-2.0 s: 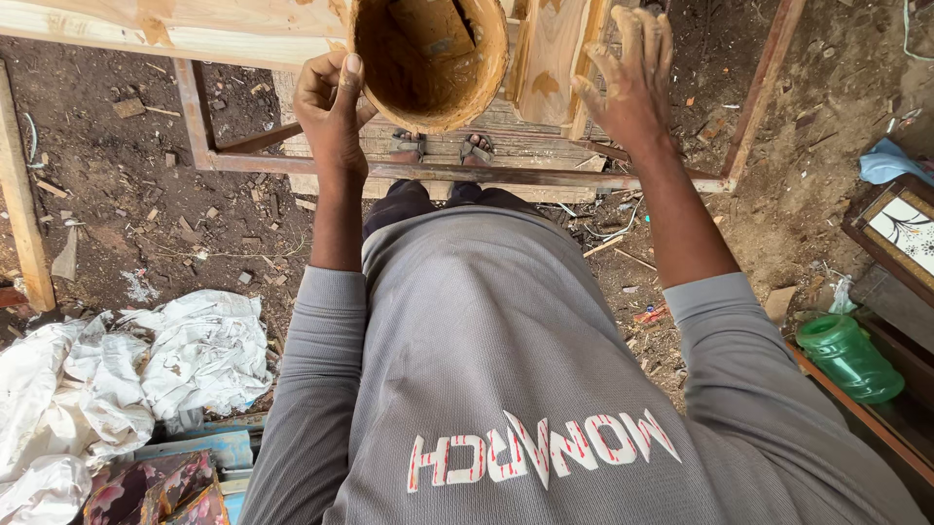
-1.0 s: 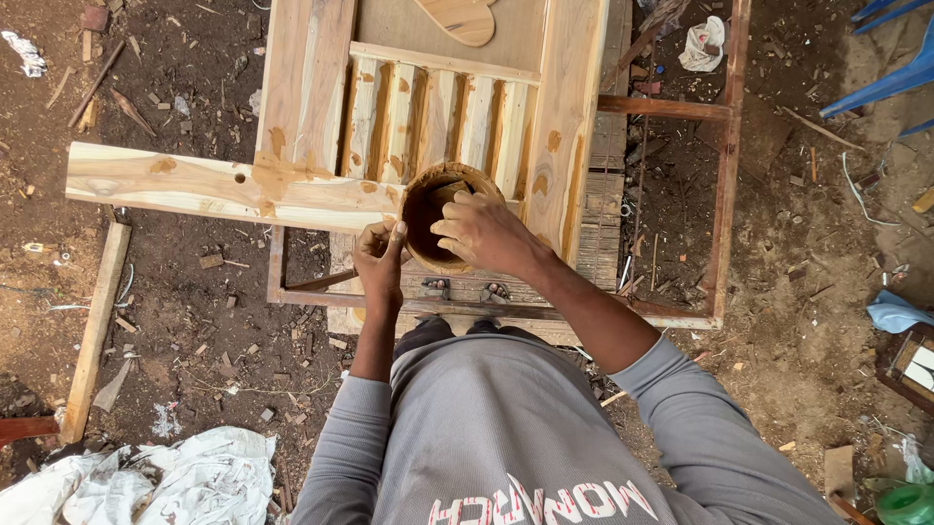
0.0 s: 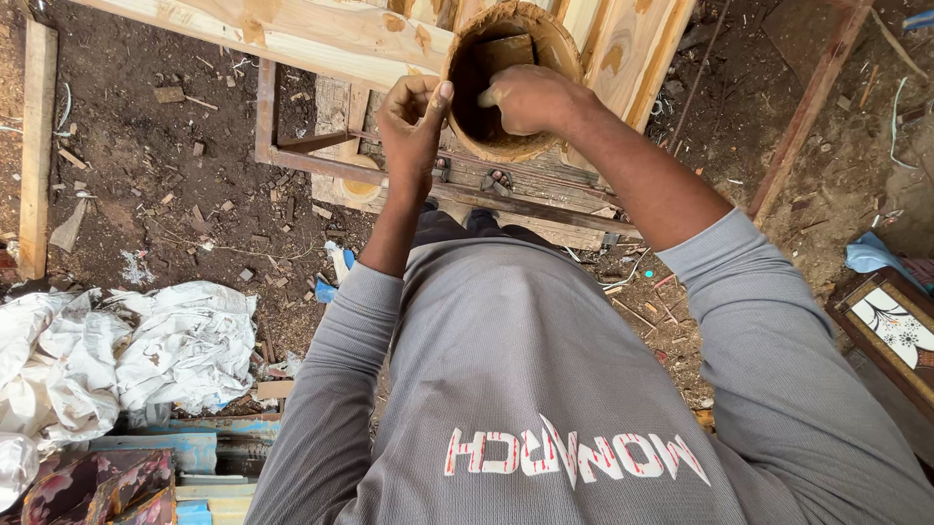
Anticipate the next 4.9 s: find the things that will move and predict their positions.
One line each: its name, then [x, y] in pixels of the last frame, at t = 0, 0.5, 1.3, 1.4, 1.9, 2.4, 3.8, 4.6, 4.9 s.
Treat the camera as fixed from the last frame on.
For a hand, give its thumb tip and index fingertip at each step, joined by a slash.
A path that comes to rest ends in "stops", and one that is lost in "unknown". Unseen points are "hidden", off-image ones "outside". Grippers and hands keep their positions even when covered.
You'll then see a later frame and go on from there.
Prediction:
flat rectangular putty scraper: [508, 54] [511, 55] [509, 49] [511, 47] [515, 66] [523, 72] [513, 54] [511, 52] [506, 48]
right hand: [528, 114]/[483, 99] [512, 124]/[477, 109] [473, 105]/[473, 85] [479, 106]/[479, 87] [607, 102]/[605, 82] [671, 119]/[673, 105] outside outside [675, 33]/[675, 17]

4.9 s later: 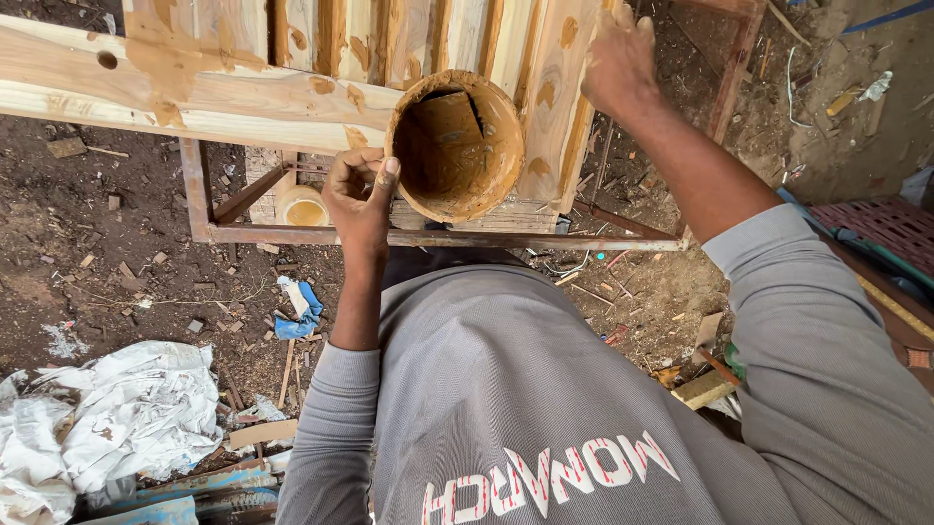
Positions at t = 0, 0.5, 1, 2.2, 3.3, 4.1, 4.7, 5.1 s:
flat rectangular putty scraper: [448, 120] [451, 121] [456, 124] [471, 136] [472, 137] [473, 139] [473, 141] [460, 134]
left hand: [395, 160]/[385, 156] [395, 160]/[385, 158] [396, 164]/[386, 160] [399, 159]/[389, 170] stops
right hand: [602, 66]/[600, 51] [600, 49]/[605, 46] [607, 36]/[611, 27] [601, 180]/[601, 173] [588, 168]/[576, 158] [592, 171]/[588, 160] [597, 183]/[592, 180] [601, 205]/[586, 196]

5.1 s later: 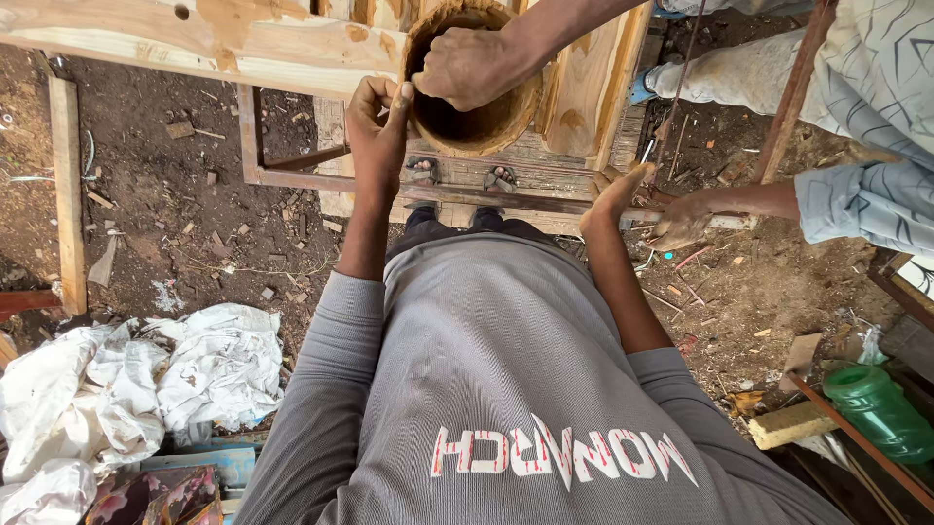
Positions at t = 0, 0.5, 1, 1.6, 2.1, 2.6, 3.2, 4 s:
black tub coated with brown putty: [471, 79] [470, 82] [470, 86] [470, 85] [470, 89] [490, 84] [490, 83] [468, 77]
flat rectangular putty scraper: [471, 58] [451, 45] hidden hidden hidden [503, 93] hidden hidden
left hand: [408, 85]/[400, 101] [408, 83]/[399, 100] [408, 85]/[400, 98] [407, 84]/[400, 99] [410, 86]/[400, 101] [431, 86]/[423, 96] stops
right hand: [648, 167]/[635, 163] [635, 170]/[630, 170] [635, 177]/[624, 174] [632, 176]/[617, 173] [628, 176]/[617, 172] [628, 175]/[617, 171] [628, 177]/[612, 171] [657, 168]/[648, 161]

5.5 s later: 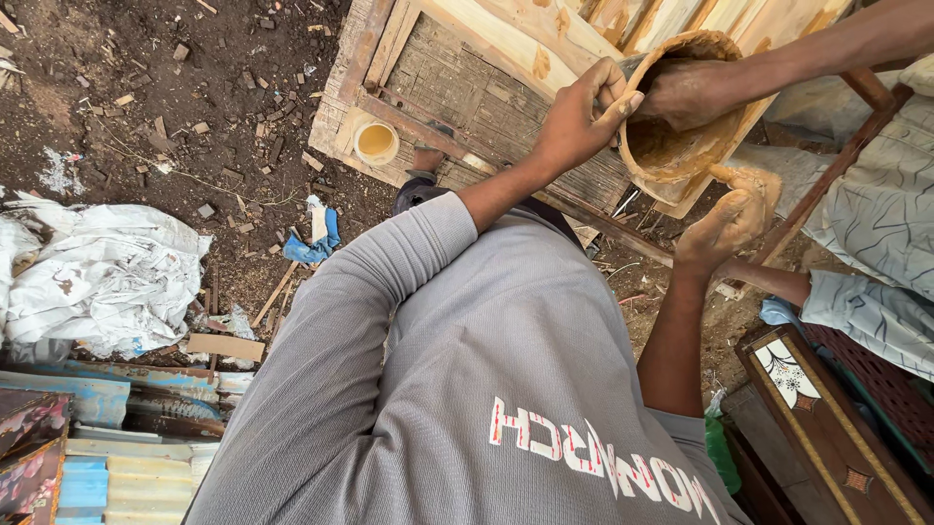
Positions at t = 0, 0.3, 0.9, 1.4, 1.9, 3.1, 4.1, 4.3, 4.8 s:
black tub coated with brown putty: [684, 108] [696, 126] [695, 140] [701, 148] [699, 147] [517, 112] [103, 315] [38, 296] outside
flat rectangular putty scraper: hidden hidden hidden hidden [685, 131] [516, 113] hidden hidden hidden
left hand: [640, 97]/[616, 102] [654, 113]/[630, 115] [653, 112]/[634, 116] [660, 120]/[639, 122] [653, 118]/[636, 120] [476, 131]/[467, 120] [91, 337]/[98, 333] [18, 307]/[34, 304] outside
right hand: [740, 195]/[721, 179] [749, 208]/[722, 192] [777, 261]/[742, 227] [749, 262]/[726, 230] [697, 289]/[677, 265] [611, 392]/[592, 361] [517, 302]/[492, 299] [487, 258]/[464, 252] [303, 134]/[313, 146]

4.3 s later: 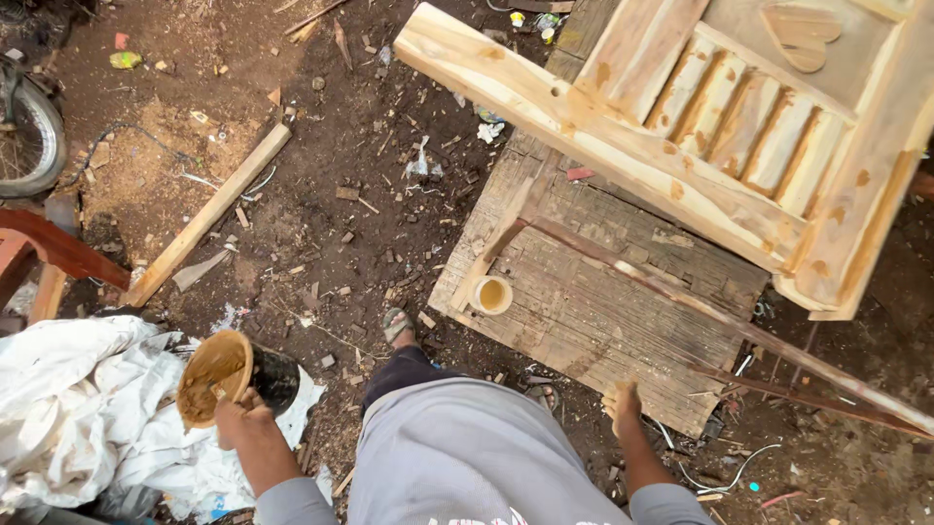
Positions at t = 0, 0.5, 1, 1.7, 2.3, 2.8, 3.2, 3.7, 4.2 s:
black tub coated with brown putty: [233, 379] [150, 284] [141, 288] outside outside outside outside outside outside
left hand: [217, 386]/[227, 387] [134, 306]/[142, 307] [123, 254]/[137, 258] outside/[165, 4] outside outside outside outside outside
right hand: [639, 358]/[608, 363] [475, 250]/[473, 268] [389, 99]/[392, 119] outside outside outside outside outside outside

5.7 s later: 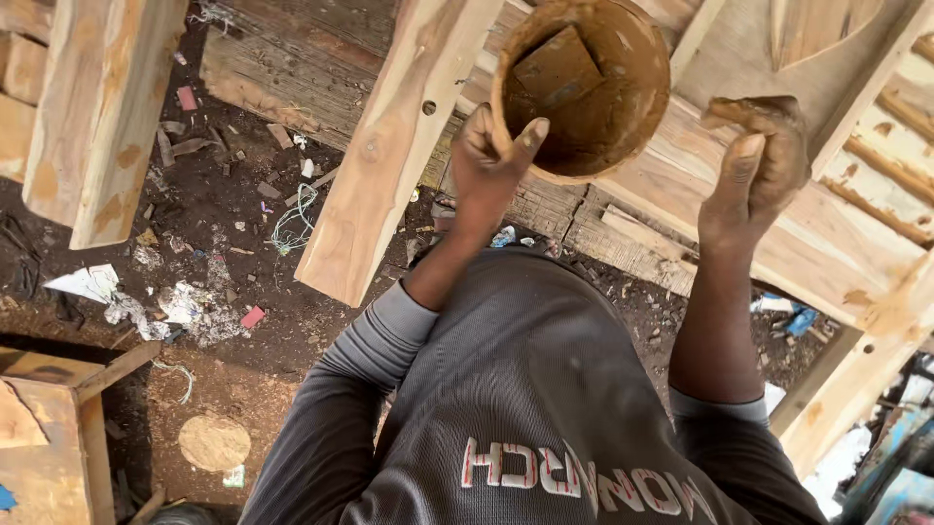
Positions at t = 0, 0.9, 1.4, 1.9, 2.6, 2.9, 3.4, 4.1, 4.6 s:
black tub coated with brown putty: [581, 89] [577, 76] [580, 73] [581, 74] [579, 70] [578, 75] [580, 77] [567, 113] [572, 100]
flat rectangular putty scraper: [558, 70] [538, 70] [549, 75] [550, 83] [553, 93] [552, 98] [552, 102] [549, 119] [529, 127]
left hand: [542, 124]/[514, 144] [550, 107]/[522, 125] [553, 106]/[519, 128] [549, 108]/[520, 131] [547, 113]/[515, 133] [545, 114]/[513, 136] [544, 119]/[515, 135] [531, 162]/[497, 161] [530, 159]/[499, 160]
right hand: [749, 141]/[731, 129] [577, 100]/[568, 71] [597, 95]/[580, 67] [603, 74]/[604, 86] [608, 98]/[584, 85] [596, 106]/[574, 96] [591, 92]/[563, 72] [575, 112]/[568, 104] [564, 113]/[552, 110]

